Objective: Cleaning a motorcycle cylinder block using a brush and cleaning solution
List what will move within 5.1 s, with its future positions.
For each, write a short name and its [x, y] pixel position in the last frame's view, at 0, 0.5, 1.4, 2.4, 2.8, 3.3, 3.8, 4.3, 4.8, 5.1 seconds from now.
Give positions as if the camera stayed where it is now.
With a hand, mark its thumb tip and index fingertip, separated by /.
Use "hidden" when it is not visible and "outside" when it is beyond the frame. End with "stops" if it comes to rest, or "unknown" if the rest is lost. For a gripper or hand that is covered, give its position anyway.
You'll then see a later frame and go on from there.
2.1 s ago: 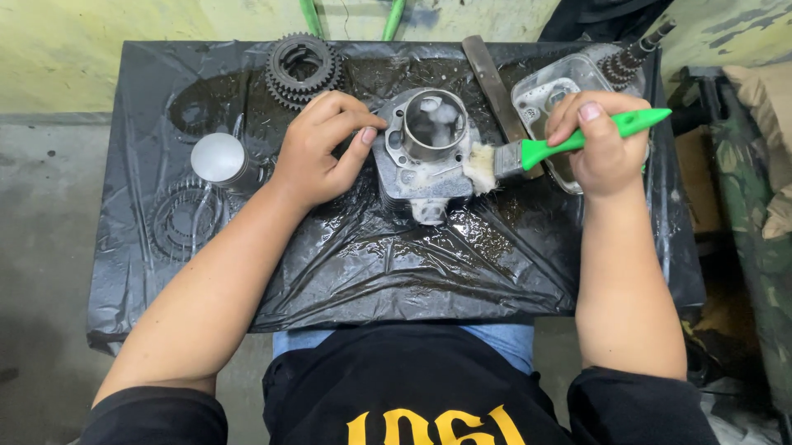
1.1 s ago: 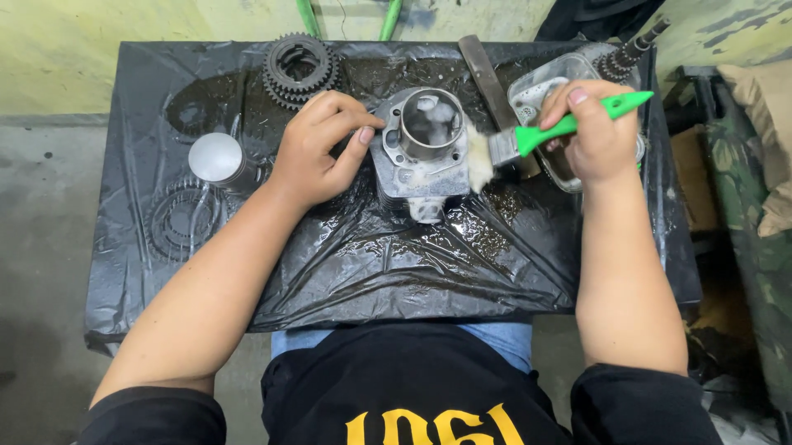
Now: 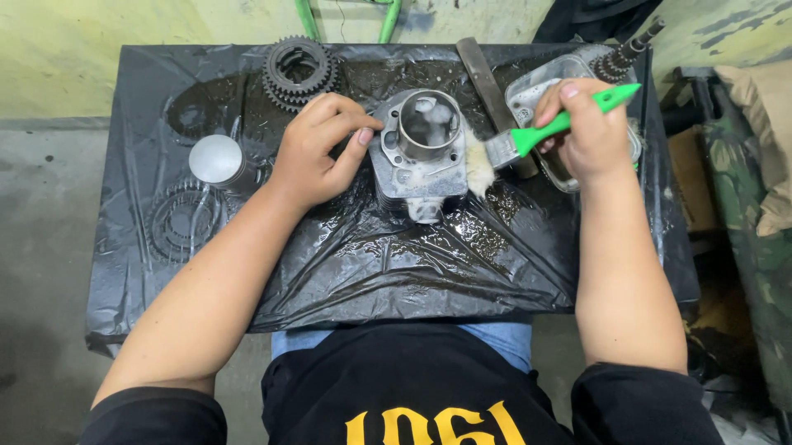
green-handled paintbrush with pale bristles: [549, 129] [548, 111] [546, 112] [544, 110] [546, 114] [542, 109] [548, 115] [551, 134] [557, 128] [540, 106]
right hand: [562, 88]/[545, 123] [571, 71]/[547, 103] [560, 79]/[541, 105] [555, 78]/[539, 101] [560, 77]/[540, 105] [554, 78]/[534, 101] [561, 82]/[538, 106] [564, 96]/[545, 126] [577, 89]/[552, 119] [566, 84]/[539, 98]

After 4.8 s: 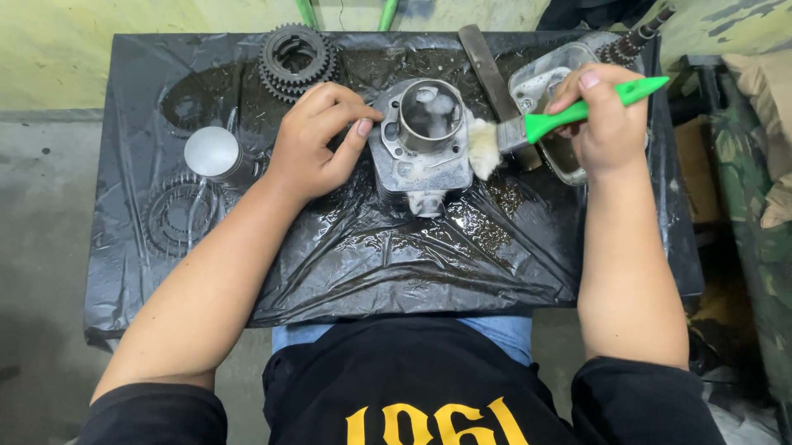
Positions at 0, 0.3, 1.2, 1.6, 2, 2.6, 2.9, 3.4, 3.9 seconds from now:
green-handled paintbrush with pale bristles: [562, 119] [545, 95] [558, 100] [528, 92] [553, 118] [536, 157] [471, 184] [422, 150] [396, 80]
left hand: [365, 121]/[378, 119] [365, 121]/[379, 118] [362, 118]/[376, 115] [362, 116]/[376, 115] [363, 118]/[377, 115] [357, 117]/[375, 108] [319, 112]/[355, 83] [285, 112]/[335, 81] [264, 111]/[323, 79]
right hand: [583, 78]/[557, 109] [572, 72]/[544, 87] [602, 73]/[560, 94] [552, 80]/[523, 83] [592, 86]/[543, 112] [564, 124]/[522, 150] [477, 173]/[466, 186] [407, 123]/[426, 158] [379, 53]/[414, 77]

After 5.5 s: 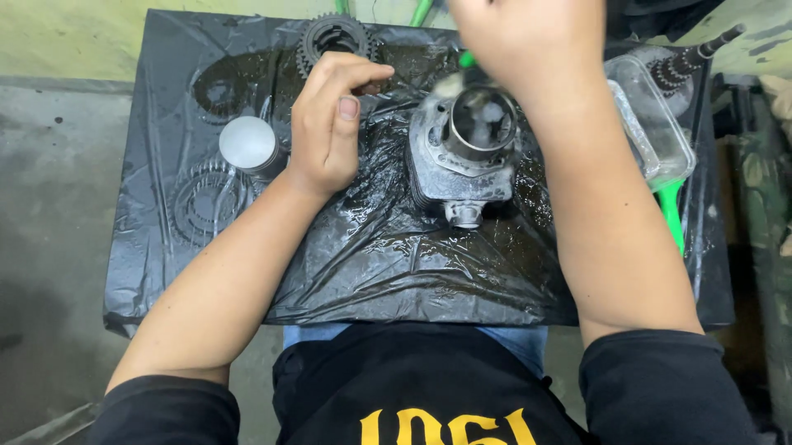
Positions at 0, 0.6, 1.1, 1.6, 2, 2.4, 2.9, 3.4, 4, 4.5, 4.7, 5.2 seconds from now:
green-handled paintbrush with pale bristles: hidden hidden [459, 76] [453, 124] [458, 128] [457, 130] [440, 92] [438, 114] [440, 109] [434, 97] [441, 112] [439, 91]
left hand: [346, 102]/[387, 75] [347, 105]/[388, 78] [337, 109]/[375, 55] [351, 104]/[375, 48] [362, 95]/[387, 54] [362, 94]/[390, 57] [361, 96]/[390, 57] [361, 97]/[389, 57] [362, 96]/[389, 58] [363, 96]/[390, 59] [363, 96]/[390, 58] [365, 97]/[393, 65]

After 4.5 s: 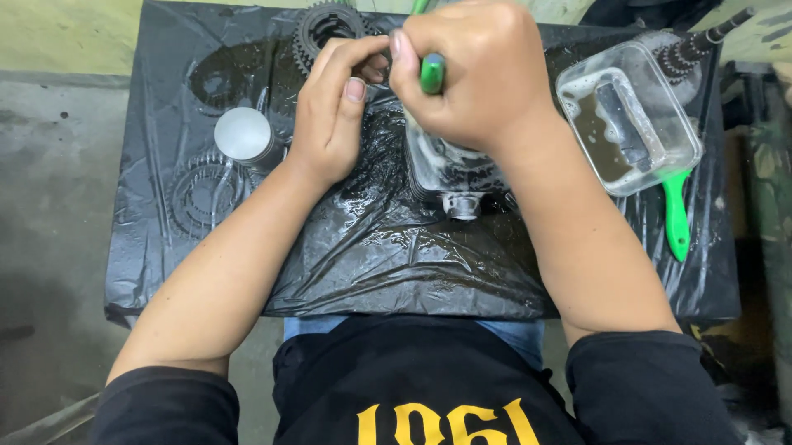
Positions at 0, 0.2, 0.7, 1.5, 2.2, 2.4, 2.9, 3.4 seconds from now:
green-handled paintbrush with pale bristles: [429, 84] [436, 99] [435, 78] [449, 96] [445, 97] [445, 72] [438, 94] [457, 76]
right hand: [395, 43]/[430, 82] [402, 53]/[457, 93] [406, 30]/[444, 73] [415, 38]/[441, 104] [412, 46]/[442, 100] [430, 8]/[450, 72] [411, 43]/[448, 96] [430, 22]/[444, 91]

